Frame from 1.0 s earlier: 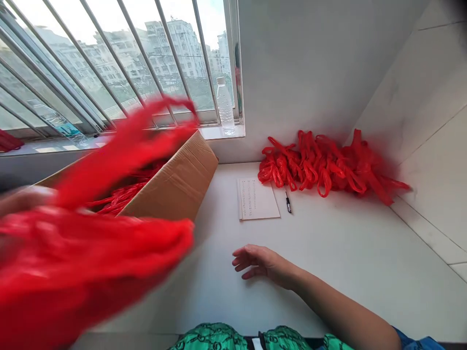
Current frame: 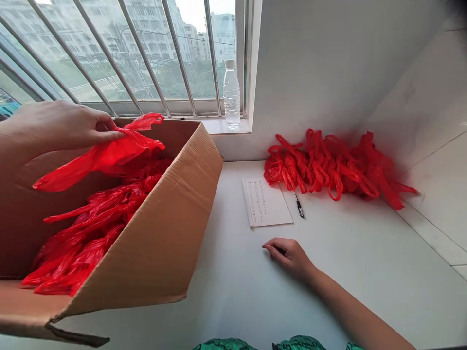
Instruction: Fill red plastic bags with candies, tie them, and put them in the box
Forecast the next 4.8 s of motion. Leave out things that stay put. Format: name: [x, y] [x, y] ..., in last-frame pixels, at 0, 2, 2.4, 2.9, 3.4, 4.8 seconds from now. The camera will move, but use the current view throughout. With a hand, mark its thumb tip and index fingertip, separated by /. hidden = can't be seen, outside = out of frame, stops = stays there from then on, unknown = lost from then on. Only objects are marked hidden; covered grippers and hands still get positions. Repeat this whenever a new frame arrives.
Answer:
tied red plastic bag: [274, 172] [274, 172] [274, 172] [273, 170] [278, 166] [259, 243]
right hand: [269, 247]/[264, 252] [267, 249]/[262, 252] [269, 247]/[264, 248] [281, 176]/[279, 168] [285, 161]/[283, 161] [282, 257]/[285, 257]

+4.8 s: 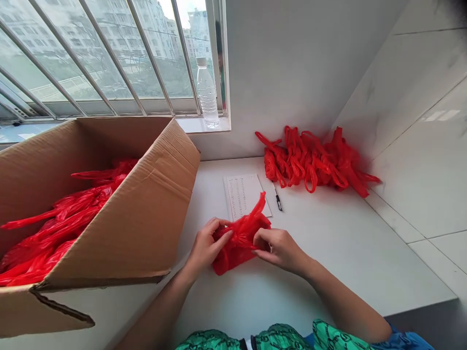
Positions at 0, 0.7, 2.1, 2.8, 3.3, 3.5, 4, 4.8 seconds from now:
tied red plastic bag: [239, 241] [249, 257] [249, 258] [257, 244] [275, 255] [273, 257] [273, 261] [236, 248]
left hand: [232, 232]/[234, 229] [250, 263]/[253, 234] [251, 261]/[255, 238] [244, 250]/[245, 251] [263, 275]/[279, 246] [275, 286]/[291, 256] [274, 276]/[289, 257] [228, 240]/[233, 240]
right hand: [254, 252]/[257, 251] [240, 255]/[239, 226] [242, 253]/[240, 228] [274, 218]/[265, 215] [254, 255]/[244, 234] [245, 266]/[241, 235] [262, 264]/[277, 239] [257, 232]/[232, 264]

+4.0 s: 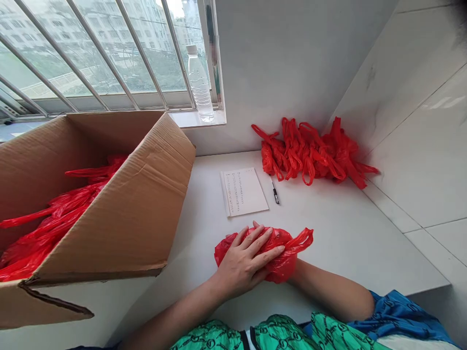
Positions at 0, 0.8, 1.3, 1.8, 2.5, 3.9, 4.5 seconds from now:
tied red plastic bag: [269, 253] [232, 242] [235, 241] [244, 244] [235, 242] [238, 247] [236, 246]
left hand: [269, 267]/[284, 249] [222, 234]/[227, 234] [229, 227]/[241, 226] [244, 249]/[241, 251] [229, 231]/[235, 234] [235, 234]/[242, 229] [235, 232]/[242, 230]
right hand: [257, 256]/[272, 231] [251, 225]/[226, 257] [247, 236]/[238, 233] [241, 257]/[235, 245] [252, 227]/[243, 226] [253, 227]/[248, 235] [249, 233]/[238, 233]

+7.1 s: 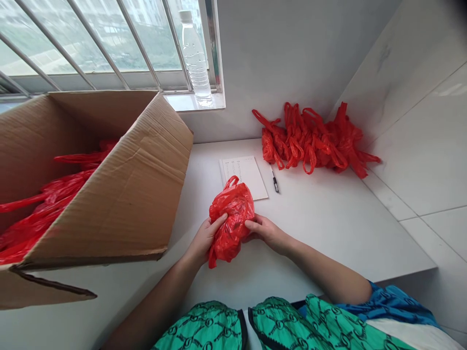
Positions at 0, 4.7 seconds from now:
left hand: [230, 215]/[234, 216] [224, 256]/[232, 259]
right hand: [246, 220]/[236, 218] [326, 136]/[328, 135]

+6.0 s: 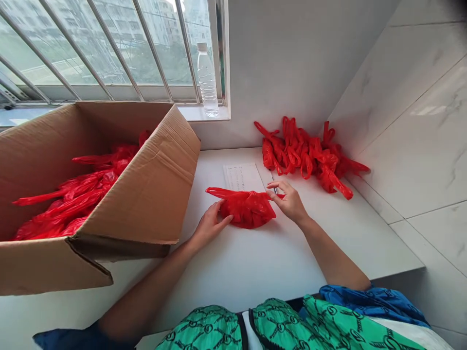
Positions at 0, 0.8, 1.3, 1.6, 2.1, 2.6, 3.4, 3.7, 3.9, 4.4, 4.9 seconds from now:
tied red plastic bag: [247, 208] [237, 212] [235, 212] [236, 217] [235, 222] [243, 234] [236, 232] [236, 231] [237, 230] [236, 232] [243, 228]
left hand: [231, 215]/[228, 202] [214, 205]/[224, 210] [219, 213]/[221, 203] [227, 214]/[230, 211] [220, 212]/[224, 206] [242, 240]/[248, 218] [236, 233]/[239, 211] [234, 233]/[237, 212] [235, 232]/[238, 212] [235, 233]/[237, 213] [238, 229]/[239, 214]
right hand: [269, 192]/[268, 191] [260, 212]/[260, 204] [271, 211]/[265, 204] [251, 223]/[254, 223] [256, 226]/[271, 228] [245, 223]/[240, 211] [235, 233]/[234, 208] unknown

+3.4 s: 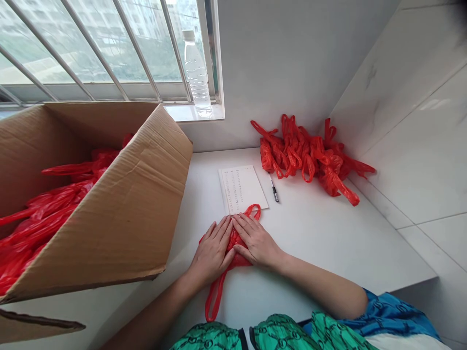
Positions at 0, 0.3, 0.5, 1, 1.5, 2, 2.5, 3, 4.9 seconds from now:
tied red plastic bag: [235, 247] [235, 245] [235, 245] [235, 246] [242, 245] [227, 241] [245, 236] [240, 237] [239, 241]
left hand: [235, 247]/[237, 223] [233, 247]/[235, 223] [234, 247]/[236, 223] [233, 247]/[235, 224] [236, 246]/[237, 228] [226, 230]/[227, 232] [237, 235]/[242, 228] unknown

